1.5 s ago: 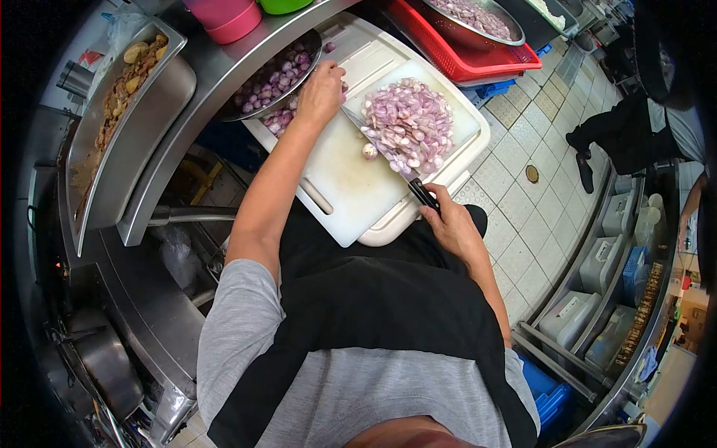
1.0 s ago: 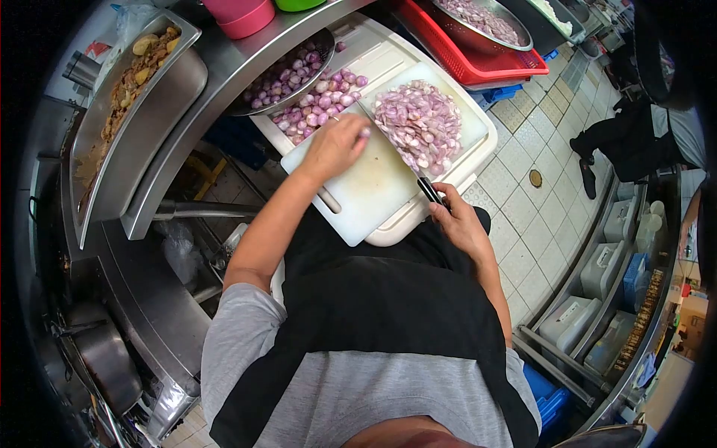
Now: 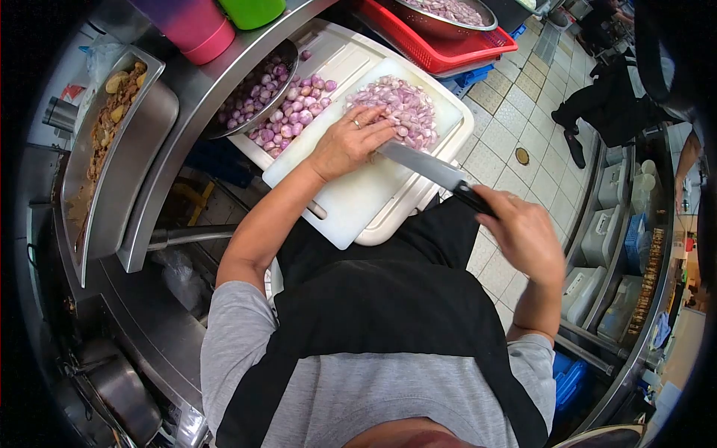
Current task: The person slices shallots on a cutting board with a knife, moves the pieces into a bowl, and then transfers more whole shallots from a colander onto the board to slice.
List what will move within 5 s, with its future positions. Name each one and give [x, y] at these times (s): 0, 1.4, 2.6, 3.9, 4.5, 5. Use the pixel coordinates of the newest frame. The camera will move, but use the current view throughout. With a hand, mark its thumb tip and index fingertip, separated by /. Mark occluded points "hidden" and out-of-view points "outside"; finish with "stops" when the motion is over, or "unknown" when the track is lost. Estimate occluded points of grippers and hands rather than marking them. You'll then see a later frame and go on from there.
black-handled kitchen knife: [439, 172] [498, 152] [462, 7] [457, 7] [473, 7] [481, 40]
white cutting board: [363, 155] [360, 157] [429, 6] [428, 1] [417, 19] [363, 118]
pile of sliced shallots: [397, 113] [394, 125] outside outside stops
left hand: [378, 148]/[393, 131] [308, 217]/[314, 200] [424, 13]/[422, 13] [428, 5]/[425, 5] [398, 35]/[396, 31] [290, 170]/[303, 151]
right hand: [482, 219]/[481, 191] [506, 187]/[510, 176] [496, 27]/[488, 14] [495, 29]/[486, 16] [488, 21]/[487, 30] [499, 52]/[501, 70]

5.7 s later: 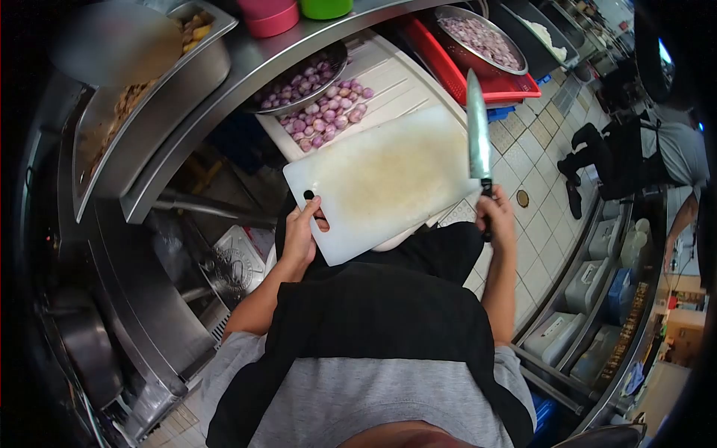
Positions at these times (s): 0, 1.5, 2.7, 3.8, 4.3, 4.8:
black-handled kitchen knife: [479, 151] [453, 175] [426, 180] [421, 176] [421, 180] [413, 175]
peeled purple shallot: [356, 115] [374, 150] [412, 172] stops
left hand: [318, 198]/[322, 205] [370, 153]/[376, 148] [404, 181]/[409, 166] [399, 173]/[405, 168] stops
right hand: [480, 197]/[482, 194] [447, 205]/[448, 198] [437, 221]/[445, 211] [441, 216]/[449, 211] [445, 222]/[451, 218] [429, 213]/[440, 209]

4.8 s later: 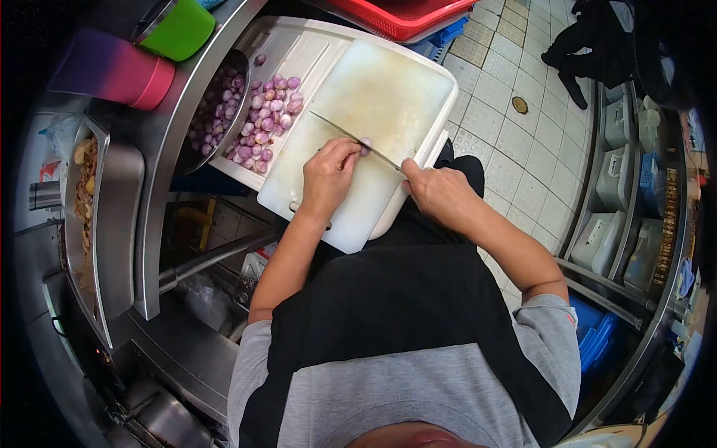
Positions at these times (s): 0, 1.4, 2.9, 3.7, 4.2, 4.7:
black-handled kitchen knife: [371, 150] [375, 151] [370, 151] [376, 136] [396, 127] [382, 154]
peeled purple shallot: [364, 146] [365, 148] [365, 146] [369, 150] [378, 125] [387, 102]
peeled purple shallot: [286, 121] [286, 121] [286, 121] [286, 121] [294, 116] [357, 148]
left hand: [356, 155]/[358, 148] [358, 155]/[357, 150] [354, 155]/[352, 153] [339, 153]/[342, 143] [296, 122]/[292, 109] [357, 154]/[352, 143]
right hand: [406, 184]/[416, 175] [406, 186]/[419, 176] [402, 185]/[414, 173] [409, 171]/[420, 162] [425, 155]/[434, 148] [418, 190]/[430, 178]

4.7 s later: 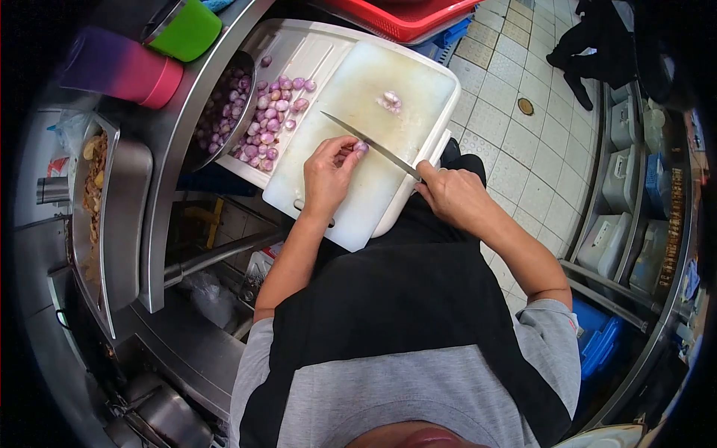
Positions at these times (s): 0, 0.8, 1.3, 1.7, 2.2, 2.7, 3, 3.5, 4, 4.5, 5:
black-handled kitchen knife: [384, 152] [378, 151] [378, 153] [372, 149] [370, 147] [366, 150] [375, 140] [375, 150] [366, 147] [371, 150] [375, 137]
right hand: [419, 188]/[431, 176] [413, 192]/[426, 181] [414, 191]/[426, 180] [407, 186]/[420, 173] [403, 183]/[416, 171] [394, 183]/[405, 173] [400, 164]/[405, 153] [405, 183]/[418, 172] [396, 180]/[407, 169] [400, 180]/[412, 169] [403, 164]/[411, 152]

